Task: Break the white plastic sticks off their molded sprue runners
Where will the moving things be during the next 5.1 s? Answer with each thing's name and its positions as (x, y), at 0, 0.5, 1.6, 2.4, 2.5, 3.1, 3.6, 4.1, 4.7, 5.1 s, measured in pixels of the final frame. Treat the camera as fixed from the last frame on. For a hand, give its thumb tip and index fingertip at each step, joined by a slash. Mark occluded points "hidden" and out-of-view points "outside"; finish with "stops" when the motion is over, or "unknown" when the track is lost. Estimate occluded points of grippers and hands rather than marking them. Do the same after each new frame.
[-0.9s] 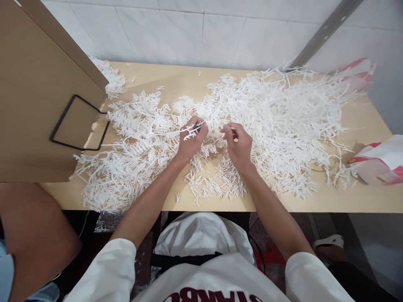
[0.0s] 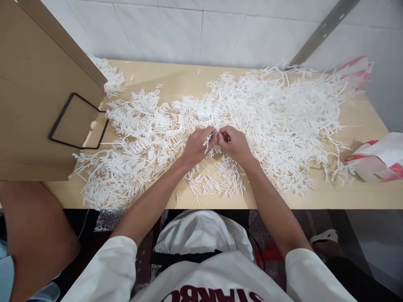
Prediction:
left hand: (219, 135)/(216, 138) (218, 135)/(218, 135) (217, 127)/(216, 131) (220, 130)/(220, 126) (221, 133)/(218, 131) (214, 134)/(214, 135) (210, 122)/(210, 122) (215, 131)/(214, 133) (211, 124)/(210, 126) (213, 129)/(212, 130)
right hand: (218, 135)/(219, 138) (219, 134)/(218, 135) (219, 130)/(214, 127) (221, 133)/(217, 133) (219, 133)/(217, 133) (218, 132)/(219, 138) (221, 130)/(217, 121) (215, 136)/(216, 138) (219, 129)/(218, 128) (214, 135)/(214, 139)

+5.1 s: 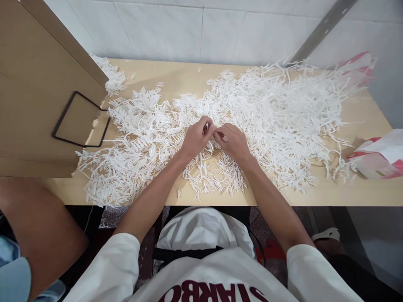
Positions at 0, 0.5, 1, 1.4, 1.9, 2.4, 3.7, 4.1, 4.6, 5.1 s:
white plastic sprue runner with sticks: (211, 138) (209, 137) (210, 135) (212, 135) (215, 133) (213, 134) (210, 133) (223, 131) (198, 123) (187, 123)
left hand: (214, 126)/(214, 127) (210, 121)/(209, 124) (213, 121)/(213, 115) (211, 119)/(211, 116) (204, 111)/(208, 122) (211, 119)/(211, 111) (217, 129)/(216, 120) (220, 132)/(222, 127) (193, 106)/(205, 105) (182, 103)/(191, 103)
right hand: (215, 132)/(215, 136) (220, 127)/(218, 127) (221, 127)/(216, 122) (220, 126)/(219, 126) (240, 119)/(249, 104) (233, 124)/(228, 121) (212, 141)/(214, 120) (234, 122)/(224, 128) (212, 138)/(216, 116) (220, 130)/(213, 128)

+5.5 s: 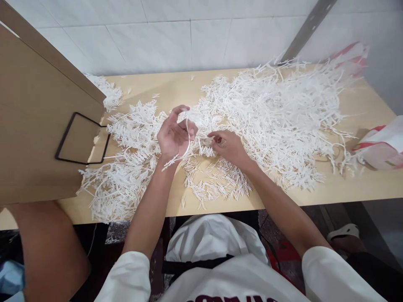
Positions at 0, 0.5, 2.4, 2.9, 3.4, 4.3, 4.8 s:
white plastic sprue runner with sticks: (189, 141) (215, 144) (224, 148) (222, 142) (204, 132) (212, 137) (212, 139)
left hand: (172, 111)/(188, 110) (213, 134)/(209, 143) (225, 155)/(227, 152) (223, 144)/(220, 147) (210, 132)/(212, 126) (216, 134)/(214, 135) (207, 136)/(206, 140)
right hand: (211, 141)/(207, 138) (229, 126)/(226, 125) unknown

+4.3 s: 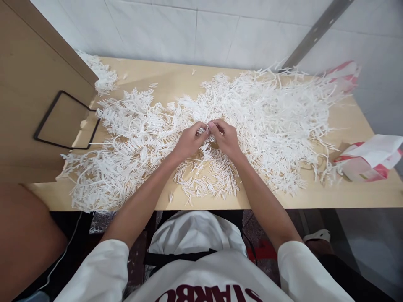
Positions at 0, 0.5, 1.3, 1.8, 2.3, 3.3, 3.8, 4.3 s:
left hand: (210, 132)/(209, 132) (202, 133)/(200, 137) (203, 132)/(202, 136) (205, 127)/(208, 128) (199, 130)/(205, 131) (202, 127)/(202, 130) (201, 128)/(202, 129) (203, 131)/(203, 135)
right hand: (209, 125)/(206, 128) (217, 127)/(215, 134) (211, 129)/(211, 135) (208, 126)/(203, 124) (205, 131)/(203, 126) (211, 128)/(207, 125) (203, 133)/(203, 134) (211, 135)/(213, 141)

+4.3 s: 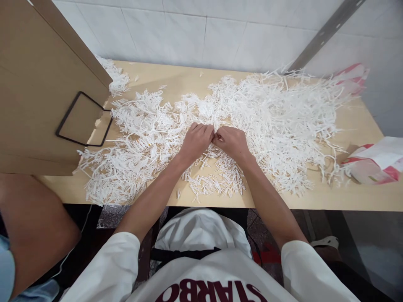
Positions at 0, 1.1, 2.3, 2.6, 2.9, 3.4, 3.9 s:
left hand: (211, 130)/(210, 135) (214, 128)/(212, 126) (216, 133)/(213, 134) (214, 131)/(214, 131) (214, 131)/(212, 132) (209, 126)/(210, 127) (211, 129)/(213, 131)
right hand: (218, 134)/(220, 141) (217, 130)/(211, 124) (217, 129)/(216, 130) (213, 129)/(216, 132) (215, 129)/(214, 131) (222, 124)/(220, 124) (216, 128)/(212, 133)

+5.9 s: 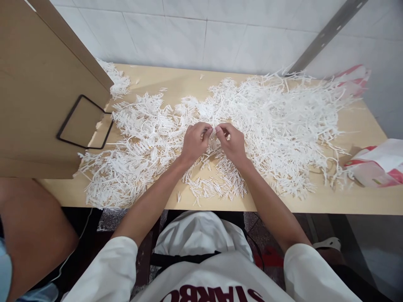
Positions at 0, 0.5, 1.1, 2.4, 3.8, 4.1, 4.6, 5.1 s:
white plastic sprue runner with sticks: (213, 139) (215, 143) (218, 130) (215, 130) (209, 139) (214, 138) (206, 140) (214, 139)
left hand: (212, 130)/(212, 132) (217, 132)/(216, 134) (213, 125)/(210, 115) (211, 122)/(214, 127) (210, 130)/(211, 132) (214, 134)/(216, 134) (205, 131)/(206, 133) (214, 133)/(214, 134)
right hand: (217, 129)/(215, 132) (218, 129)/(218, 139) (229, 121)/(219, 121) (216, 132)/(217, 121) (225, 126)/(219, 121) (216, 132)/(212, 131) (226, 127)/(221, 135) (217, 131)/(215, 134)

